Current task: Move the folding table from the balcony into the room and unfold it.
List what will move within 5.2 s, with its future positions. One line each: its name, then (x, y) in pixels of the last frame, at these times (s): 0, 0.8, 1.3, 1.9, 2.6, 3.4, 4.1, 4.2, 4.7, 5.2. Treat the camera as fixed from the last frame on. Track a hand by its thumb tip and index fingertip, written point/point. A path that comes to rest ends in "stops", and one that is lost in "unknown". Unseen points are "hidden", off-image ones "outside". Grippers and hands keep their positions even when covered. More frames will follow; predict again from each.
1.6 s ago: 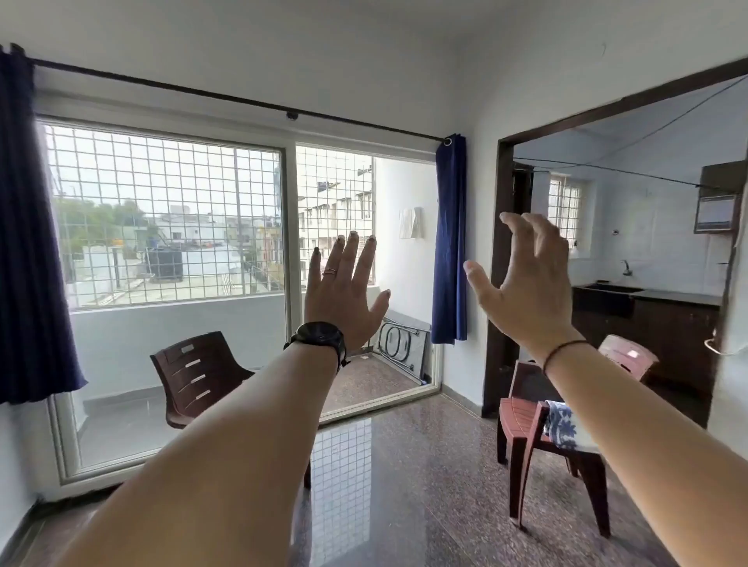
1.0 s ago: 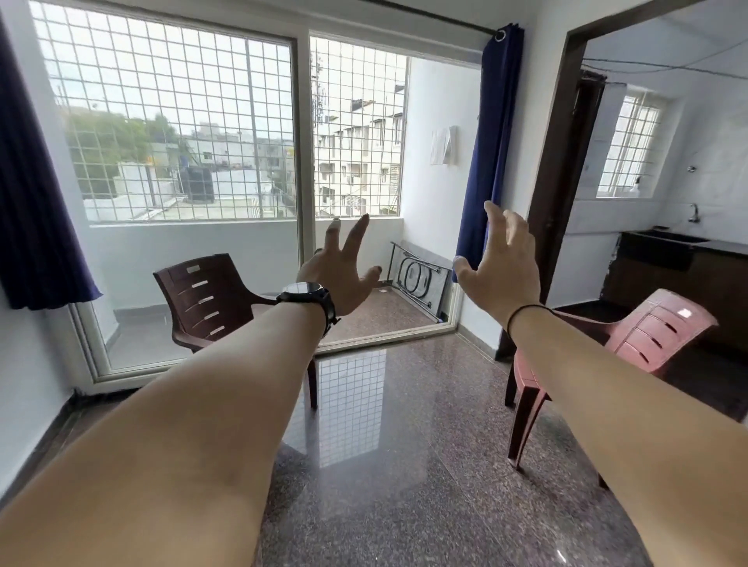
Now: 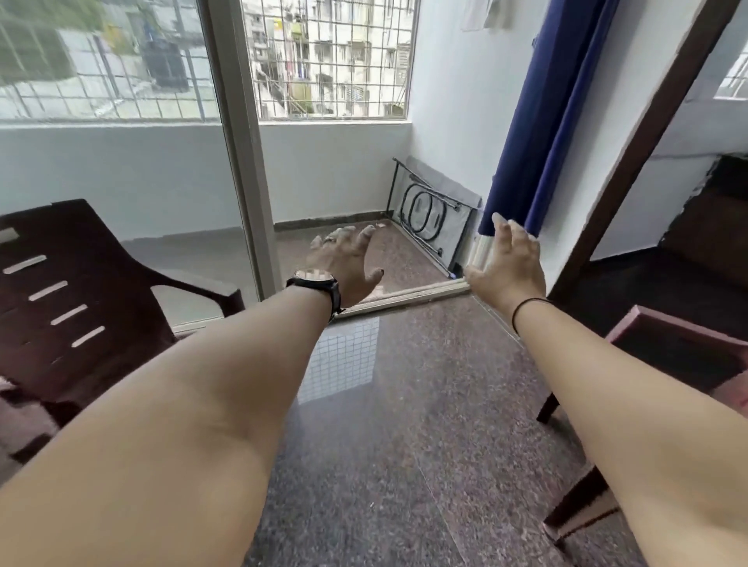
dark marble-patterned folding table: (432, 214) (432, 214) (432, 214) (432, 214) (427, 214) (415, 222) (409, 220) (409, 226) (417, 253) (413, 304)
left hand: (380, 267)/(369, 223) (393, 165)/(386, 151) (415, 153)/(410, 144) (419, 155)/(418, 152) (427, 171)/(433, 168) (410, 175)/(410, 178) (415, 167)/(415, 167) (418, 170)/(417, 170) (438, 192)/(436, 189) (456, 234)/(454, 230)
right hand: (469, 263)/(500, 214) (427, 168)/(441, 153) (439, 158)/(449, 151) (440, 166)/(450, 166) (443, 182)/(451, 183) (432, 190)/(433, 194) (422, 186)/(421, 189) (419, 189)/(419, 193) (412, 207)/(413, 211) (406, 256)/(405, 262)

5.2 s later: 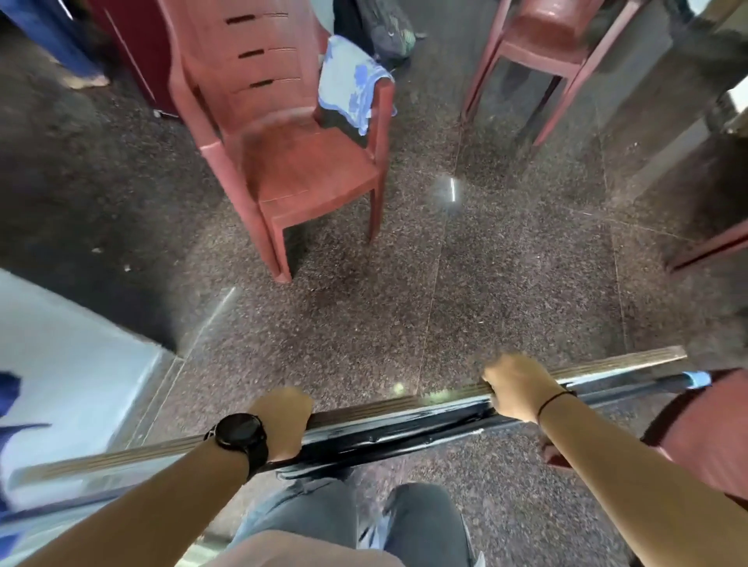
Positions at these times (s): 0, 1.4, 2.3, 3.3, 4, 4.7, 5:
dark marble-patterned folding table: (397, 415) (515, 187) (587, 233) (589, 254) (582, 252) (582, 243) (581, 234)
left hand: (294, 417)/(296, 425) (571, 165)/(568, 174) (721, 191)/(713, 201) (718, 223)/(709, 229) (709, 221)/(702, 227) (705, 203)/(694, 210) (702, 193)/(692, 199)
right hand: (502, 388)/(498, 387) (550, 102)/(542, 112) (616, 181)/(608, 192) (614, 206)/(608, 212) (604, 199)/(598, 205) (599, 184)/(595, 190) (601, 175)/(595, 182)

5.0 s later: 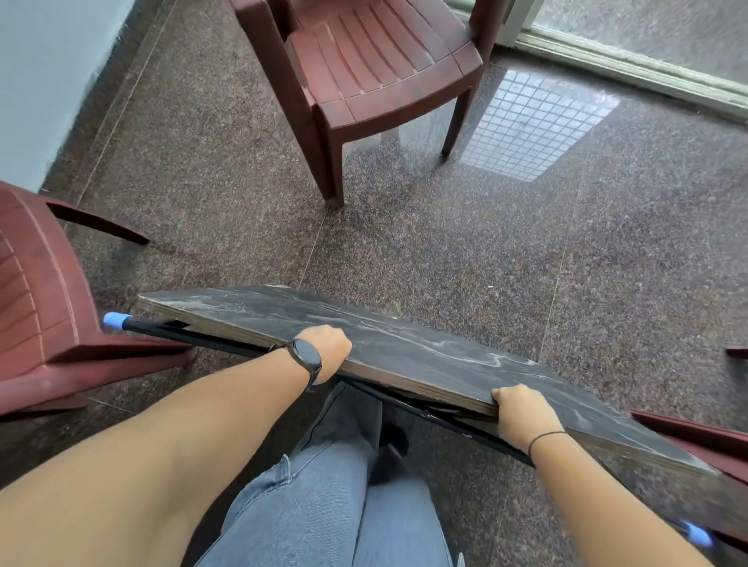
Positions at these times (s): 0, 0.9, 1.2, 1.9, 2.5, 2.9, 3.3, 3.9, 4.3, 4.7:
dark marble-patterned folding table: (415, 362) (408, 343) (408, 339) (411, 331) (406, 315) (403, 322) (395, 341) (382, 348) (388, 352) (430, 336)
left hand: (320, 358)/(326, 355) (357, 293)/(378, 258) (373, 291)/(377, 256) (370, 286)/(372, 237) (372, 331)/(351, 311) (324, 378)/(300, 364) (248, 441)/(225, 454) (281, 444)/(263, 464) (294, 459)/(265, 465) (427, 355)/(432, 291)
right hand: (509, 410)/(499, 406) (429, 420)/(446, 414) (473, 474)/(478, 468) (448, 335)/(471, 296) (485, 304)/(479, 253) (483, 304)/(479, 250) (480, 316)/(478, 260) (470, 325)/(476, 270) (473, 336)/(474, 279) (472, 340)/(476, 280)

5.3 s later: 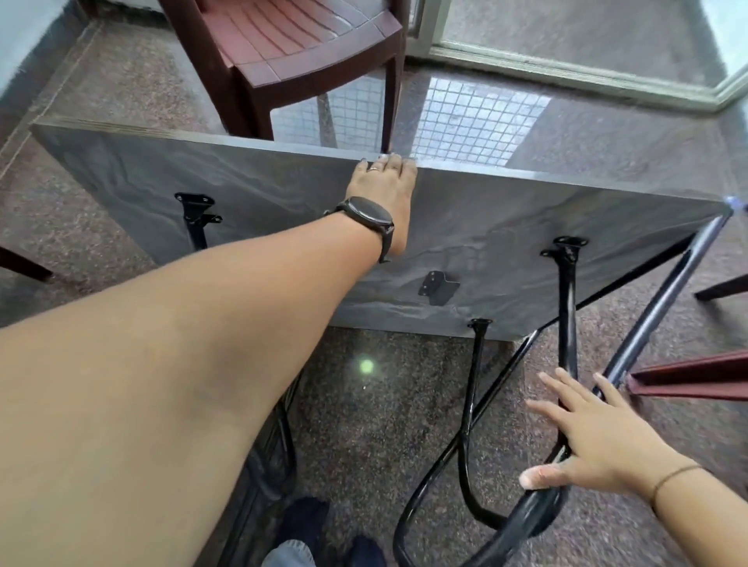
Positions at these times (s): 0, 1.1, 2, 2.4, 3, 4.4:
dark marble-patterned folding table: (403, 248) (404, 267) (400, 279) (404, 277) (404, 277) (404, 264)
left hand: (385, 232)/(404, 154) (387, 237)/(401, 165) (384, 245)/(401, 176) (384, 242)/(401, 177) (409, 209)/(418, 210) (405, 203)/(419, 207)
right hand: (520, 488)/(515, 404) (537, 432)/(562, 413) (515, 476)/(544, 450) (497, 454)/(546, 445) (475, 340)/(506, 338) (466, 335)/(501, 341)

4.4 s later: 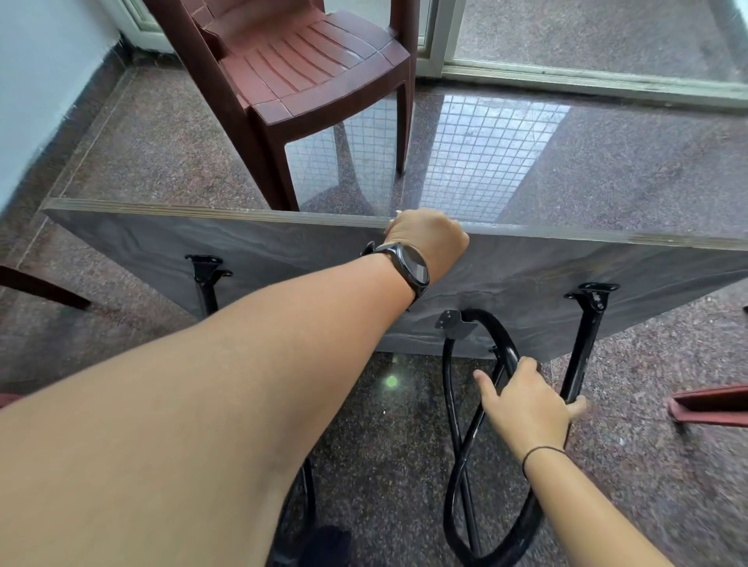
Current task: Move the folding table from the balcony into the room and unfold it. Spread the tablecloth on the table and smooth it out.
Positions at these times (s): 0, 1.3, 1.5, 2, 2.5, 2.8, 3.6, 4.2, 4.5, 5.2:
dark marble-patterned folding table: (415, 298) (411, 327) (411, 313) (410, 300) (402, 296) (386, 214) outside hidden hidden hidden
left hand: (412, 240)/(428, 242) (411, 316)/(351, 296) (367, 239)/(344, 304) (358, 286)/(351, 290) (339, 294)/(323, 274) (275, 192)/(237, 158) unknown
right hand: (483, 369)/(521, 375) (531, 297)/(528, 337) (513, 267)/(510, 315) (491, 288)/(495, 292) (497, 280)/(498, 283) (675, 134)/(646, 152) unknown

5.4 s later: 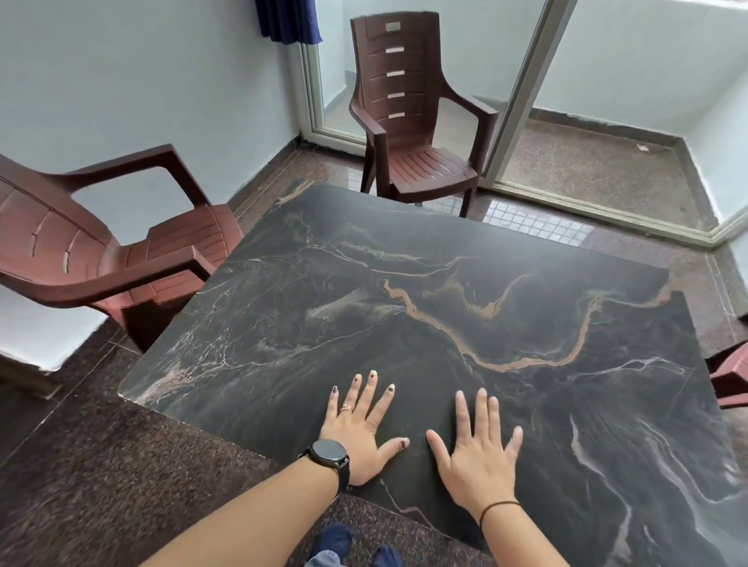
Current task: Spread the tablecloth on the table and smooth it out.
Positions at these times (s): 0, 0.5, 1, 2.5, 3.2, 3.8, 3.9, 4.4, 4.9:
white tablecloth with blue flowers: hidden outside outside outside (662, 365) (564, 375) (575, 375) (581, 374) (566, 362)
left hand: (406, 431)/(392, 377) (413, 435)/(394, 402) (594, 418)/(582, 370) outside (564, 354)/(525, 343) (486, 423)/(479, 429) (493, 402)/(504, 419) (506, 432)/(494, 417) (369, 347)/(357, 337)
right hand: (431, 425)/(466, 386) (435, 431)/(455, 418) (612, 435)/(669, 417) outside (679, 383)/(685, 390) (499, 461)/(489, 434) (507, 445)/(501, 433) (596, 349)/(594, 368) (619, 388)/(661, 371)

